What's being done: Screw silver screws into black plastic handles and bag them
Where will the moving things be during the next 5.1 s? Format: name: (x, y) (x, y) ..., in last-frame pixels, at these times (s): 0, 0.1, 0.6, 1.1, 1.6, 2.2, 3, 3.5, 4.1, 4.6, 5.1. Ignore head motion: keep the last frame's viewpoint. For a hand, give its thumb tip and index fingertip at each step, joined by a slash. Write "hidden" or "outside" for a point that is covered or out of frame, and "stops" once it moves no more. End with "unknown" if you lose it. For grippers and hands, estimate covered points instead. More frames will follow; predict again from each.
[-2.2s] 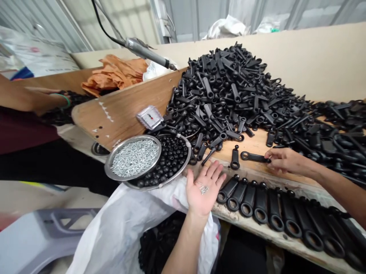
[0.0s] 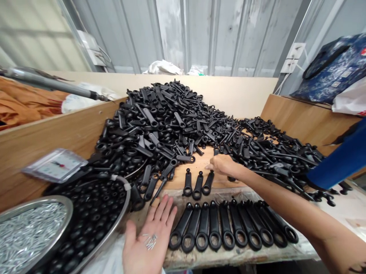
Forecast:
short black plastic handle: hidden hidden hidden (223, 168) (223, 180) (212, 182) stops
short black plastic handle: hidden hidden hidden hidden hidden hidden hidden hidden (229, 172) (221, 178) (221, 177)

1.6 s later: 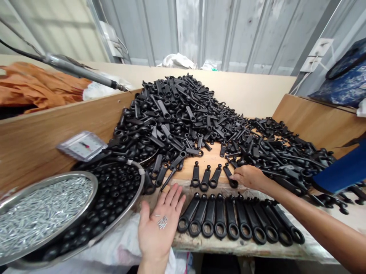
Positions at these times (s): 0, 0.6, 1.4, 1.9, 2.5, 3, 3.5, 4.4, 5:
short black plastic handle: (230, 176) (219, 177) stops
short black plastic handle: hidden hidden hidden hidden (236, 169) (228, 174) stops
right hand: (233, 175)/(237, 181) (221, 178)/(219, 175) unknown

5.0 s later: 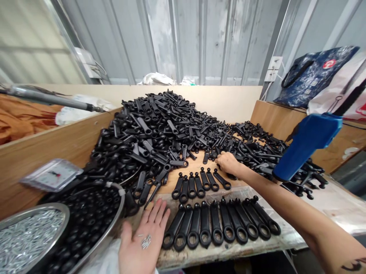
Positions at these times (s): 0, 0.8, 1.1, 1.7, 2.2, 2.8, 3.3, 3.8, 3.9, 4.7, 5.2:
handful of silver screws: (146, 241) (141, 237) (191, 257) outside outside outside outside outside outside outside outside
long black plastic handle: hidden (297, 207) (283, 208) (271, 205) (271, 203) (269, 206) stops
long black plastic handle: hidden hidden hidden hidden hidden hidden hidden (287, 216) (289, 214) (280, 208) (281, 207)
left hand: (131, 219)/(150, 204) (125, 220)/(153, 197) (179, 217)/(197, 200) (245, 247)/(278, 250) (248, 253)/(284, 260) (256, 253)/(286, 259) (267, 256)/(297, 265) (263, 252)/(299, 264) (264, 252)/(300, 264) (259, 249)/(292, 257) (268, 243)/(305, 252)
right hand: (221, 163)/(219, 165) (317, 219)/(299, 211) (298, 229)/(286, 226) (284, 220)/(277, 215) (274, 228)/(270, 225) (280, 220)/(274, 216) (292, 186)/(292, 190) (303, 215)/(294, 211) (299, 210)/(286, 207) (288, 224)/(281, 212) outside

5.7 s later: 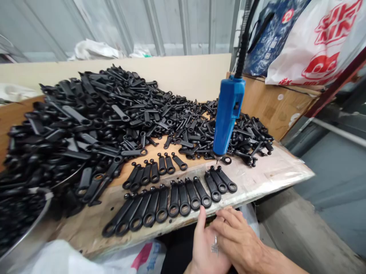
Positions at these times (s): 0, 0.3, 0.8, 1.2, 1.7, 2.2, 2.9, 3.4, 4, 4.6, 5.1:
handful of silver screws: (214, 247) (209, 243) (200, 249) (204, 253) (201, 251) (196, 248) (198, 246) (197, 259) (196, 248) (191, 245) (191, 247)
silver screw: hidden (216, 230) (227, 203) (225, 214) (227, 206) hidden hidden hidden hidden hidden hidden
left hand: (208, 207)/(229, 212) (205, 205)/(223, 206) (195, 209)/(217, 207) (199, 213)/(221, 214) (196, 211)/(219, 213) (197, 211)/(216, 212) (197, 210)/(217, 212) (188, 216)/(213, 212) (190, 212)/(209, 211) (185, 209)/(207, 208) (185, 210)/(209, 209)
right hand: (225, 248)/(218, 248) (226, 227)/(217, 229) (230, 211)/(224, 213) (235, 219)/(232, 227) (235, 206)/(230, 214) (223, 165)/(220, 169) (223, 166)/(220, 168) (217, 239)/(209, 246) (209, 236)/(201, 239) (214, 164)/(213, 171) (217, 174)/(214, 177)

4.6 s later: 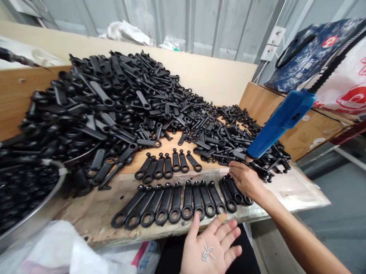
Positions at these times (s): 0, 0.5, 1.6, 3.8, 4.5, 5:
handful of silver screws: (208, 253) (208, 256) hidden outside outside outside
long black plastic handle: hidden hidden (264, 170) (294, 181) (127, 188) (121, 200)
left hand: (200, 212)/(227, 217) (201, 214)/(228, 218) (221, 224)/(246, 231) (209, 228)/(243, 242) (155, 250)/(189, 252) (146, 256)/(176, 258)
right hand: (232, 171)/(230, 178) (239, 183)/(234, 185) (266, 172)/(265, 171) (300, 187)/(291, 174) (117, 208)/(109, 204) unknown

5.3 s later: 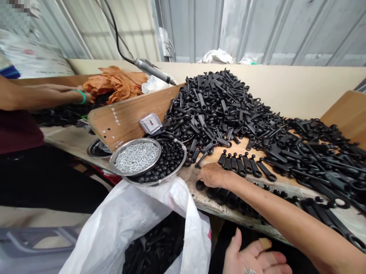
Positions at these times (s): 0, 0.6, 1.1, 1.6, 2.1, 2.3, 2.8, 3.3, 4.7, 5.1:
handful of silver screws: (250, 271) (262, 271) outside outside (266, 273) (263, 271) (263, 270) hidden (250, 252) (245, 246)
long black plastic handle: (201, 183) (208, 183) stops
left hand: (237, 228)/(271, 244) (252, 230)/(281, 243) (259, 237)/(293, 253) (255, 234)/(287, 251) (255, 233)/(287, 248) (253, 231)/(284, 246) (253, 231)/(284, 245) (264, 233)/(297, 250) (242, 216)/(273, 228) (238, 212)/(265, 221)
right hand: (206, 179)/(203, 182) (229, 200)/(224, 201) (246, 234)/(239, 201) (268, 216)/(258, 202) (280, 203)/(279, 207) (283, 197)/(279, 199) (276, 185)/(272, 187) outside outside outside

